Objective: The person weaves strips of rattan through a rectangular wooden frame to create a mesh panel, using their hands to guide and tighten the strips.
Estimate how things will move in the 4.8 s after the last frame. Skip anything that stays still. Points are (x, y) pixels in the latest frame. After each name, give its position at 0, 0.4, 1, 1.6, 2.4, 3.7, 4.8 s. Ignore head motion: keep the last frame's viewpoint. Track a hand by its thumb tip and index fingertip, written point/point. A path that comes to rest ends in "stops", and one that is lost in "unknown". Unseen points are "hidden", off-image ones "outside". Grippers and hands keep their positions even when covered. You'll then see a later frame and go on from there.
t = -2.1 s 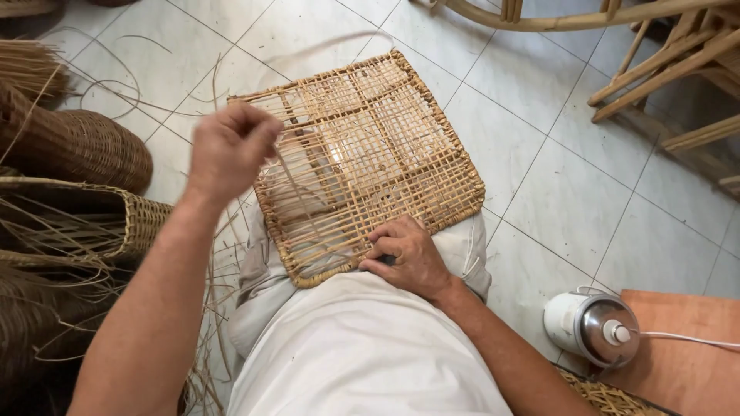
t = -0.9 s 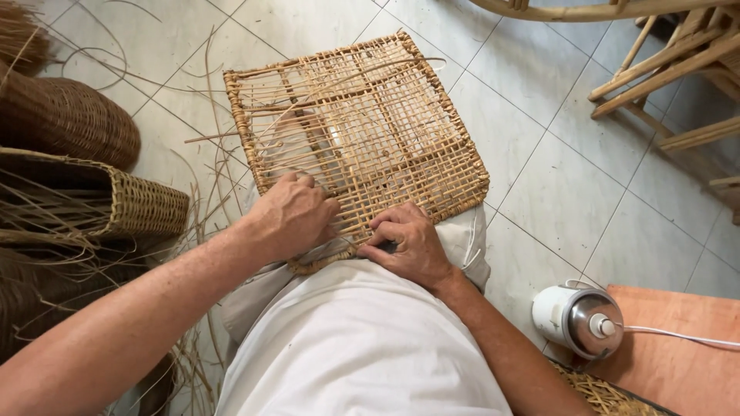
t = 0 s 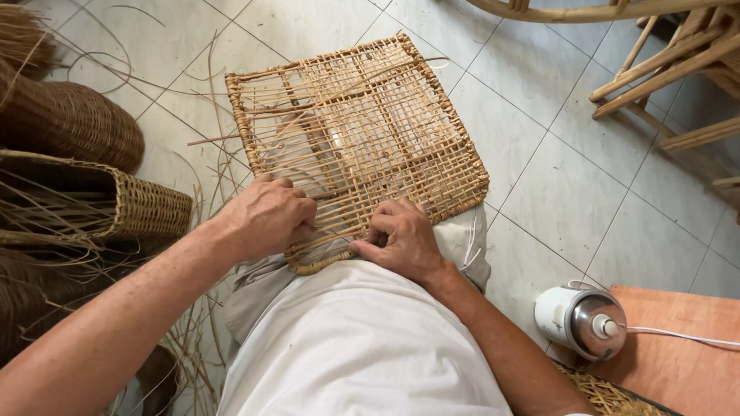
rectangular woven rattan panel: (357, 147) (356, 149) (356, 147) (354, 140) (355, 169) (383, 157) (385, 159)
long thin rattan strip: (320, 102) (319, 102) (320, 99) (310, 94) (310, 94) (376, 91) (411, 143)
left hand: (312, 231)/(299, 229) (323, 221)/(312, 219) (330, 218)/(314, 213) (322, 243)/(268, 182) (300, 261)/(247, 189) (373, 235)/(372, 231) (348, 223)/(341, 216)
right hand: (355, 242)/(373, 242) (342, 238)/(373, 241) (364, 237)/(368, 233) (459, 162)/(474, 144) (457, 212)/(474, 183) (383, 238)/(370, 214) (357, 251)/(374, 229)

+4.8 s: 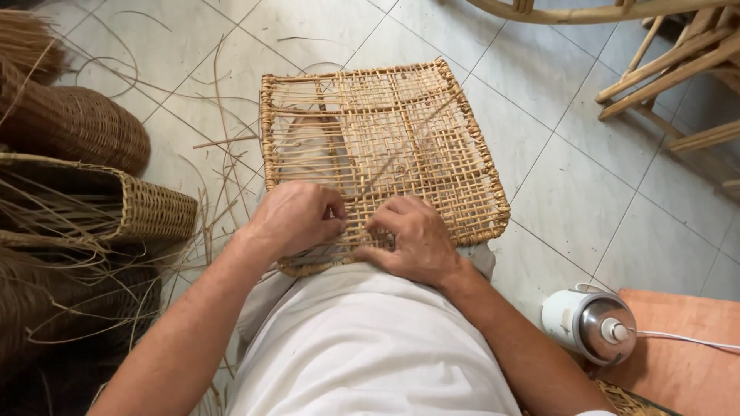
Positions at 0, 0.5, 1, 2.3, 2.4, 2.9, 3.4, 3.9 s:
long thin rattan strip: (405, 146) (338, 114) (357, 133) (376, 124) (378, 126) (383, 127) (385, 129) (386, 132)
left hand: (343, 226)/(336, 220) (328, 227)/(334, 219) (340, 222)/(336, 217) (318, 261)/(314, 253) (321, 259)/(318, 255) (324, 246)/(315, 243) (349, 212)/(344, 208) (354, 207)/(348, 203)
right hand: (351, 254)/(368, 232) (343, 255)/(356, 218) (340, 258)/(353, 216) (366, 248)/(365, 245) (367, 249)/(366, 246) (367, 250)/(367, 247) (340, 247)/(364, 229) (344, 247)/(362, 225)

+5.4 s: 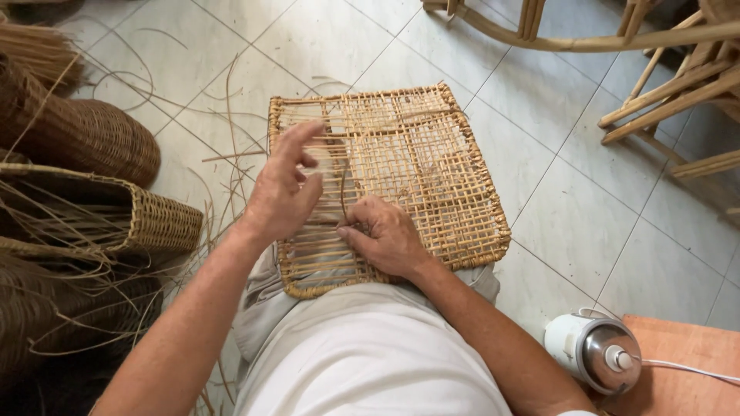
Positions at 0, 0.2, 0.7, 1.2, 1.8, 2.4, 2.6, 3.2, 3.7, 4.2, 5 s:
rectangular woven rattan panel: (380, 184) (382, 184) (375, 182) (376, 187) (368, 177) (338, 170) (334, 167) (350, 188) (382, 202) stops
long thin rattan strip: (354, 139) (368, 139) (271, 97) (273, 62) (109, 186) (109, 186) (109, 186) (109, 186) (194, 168) (376, 200) (241, 203)
left hand: (317, 181)/(330, 132) (322, 181)/(358, 158) (314, 93)/(316, 98) unknown
right hand: (339, 231)/(342, 226) (340, 231)/(347, 228) (349, 250)/(343, 240) (405, 193)/(394, 183) (480, 204)/(495, 185) (444, 155)/(459, 147) (443, 145)/(460, 141) (468, 201)/(485, 185) (538, 158)/(520, 132) (530, 243)/(506, 237) (485, 257)/(468, 224)

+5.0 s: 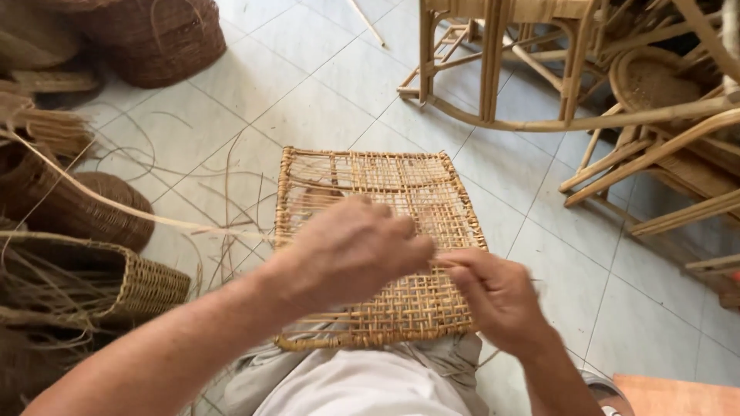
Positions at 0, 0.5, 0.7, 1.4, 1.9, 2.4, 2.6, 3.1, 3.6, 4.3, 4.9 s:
rectangular woven rattan panel: (377, 238) (377, 238) (377, 238) (377, 238) (379, 215) stops
long thin rattan strip: (260, 236) (375, 259) (308, 247) (516, 289) (515, 311) (513, 297) (512, 296) (514, 275) (507, 283) (509, 292) (511, 321)
left hand: (411, 265)/(402, 253) (190, 210)/(181, 222) (296, 242)/(278, 234) (347, 279)/(336, 281) (334, 253)/(331, 252) (323, 282)/(316, 286) (324, 278)/(314, 285) (332, 280)/(317, 280) (328, 284)/(327, 284) (332, 281)/(327, 280) (322, 264)/(318, 270)
right hand: (456, 274)/(441, 250) (569, 284)/(571, 294) (534, 251)/(539, 226) (416, 287)/(402, 274) (402, 278)/(383, 265) (396, 286)/(381, 283) (389, 287)/(373, 284) (378, 274)/(365, 280) (360, 282)/(361, 290) (365, 296)/(365, 296) (380, 298)/(368, 287)

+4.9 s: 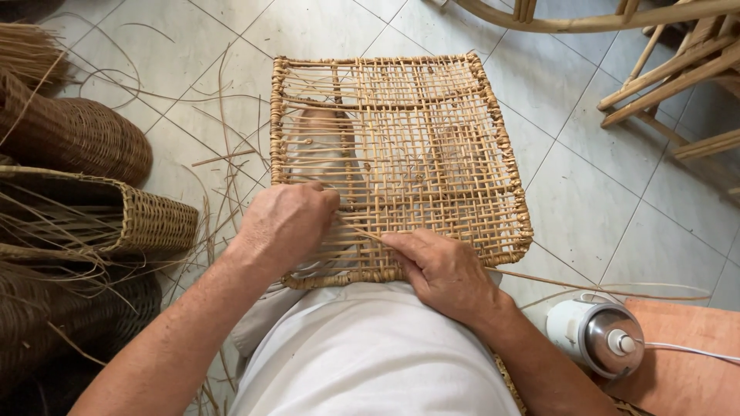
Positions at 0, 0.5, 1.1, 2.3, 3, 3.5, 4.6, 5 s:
long thin rattan strip: (543, 280) (544, 282) (547, 278) (541, 263) (533, 290) (538, 293) (547, 305) (548, 309)
left hand: (326, 213)/(323, 219) (328, 214)/(319, 223) (333, 219)/(324, 228) (334, 209)/(327, 208) (329, 208)/(322, 214) (326, 198)/(317, 200) (333, 207)/(320, 202) (329, 205)/(323, 202)
right hand: (393, 253)/(378, 240) (395, 254)/(381, 244) (399, 251)/(383, 245) (386, 246)/(374, 243) (400, 258)/(390, 251) (389, 255)/(379, 247) (415, 269)/(400, 262) (414, 266)/(395, 252)

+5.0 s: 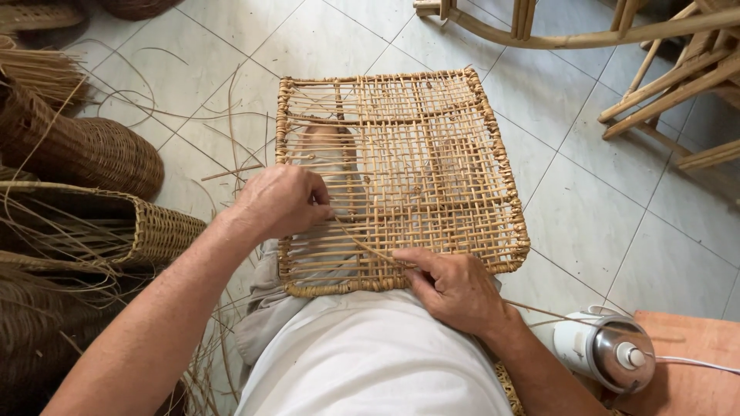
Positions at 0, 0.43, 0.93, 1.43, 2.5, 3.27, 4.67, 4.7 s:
long thin rattan strip: (540, 311) (541, 306) (544, 325) (549, 336) (321, 221) (258, 181) (238, 168) (238, 168)
left hand: (329, 212)/(324, 210) (318, 198)/(319, 201) (316, 196)/(317, 202) (312, 201)/(306, 206) (94, 42)/(96, 29) (188, 89)/(182, 111) (186, 151)/(208, 158) (206, 161)/(225, 164)
right hand: (411, 271)/(392, 256) (394, 265)/(376, 251) (398, 272)/(385, 260) (400, 275)/(386, 269) (405, 285)/(388, 257) (458, 296)/(428, 250) (398, 258)/(385, 251) (397, 258)/(384, 252)

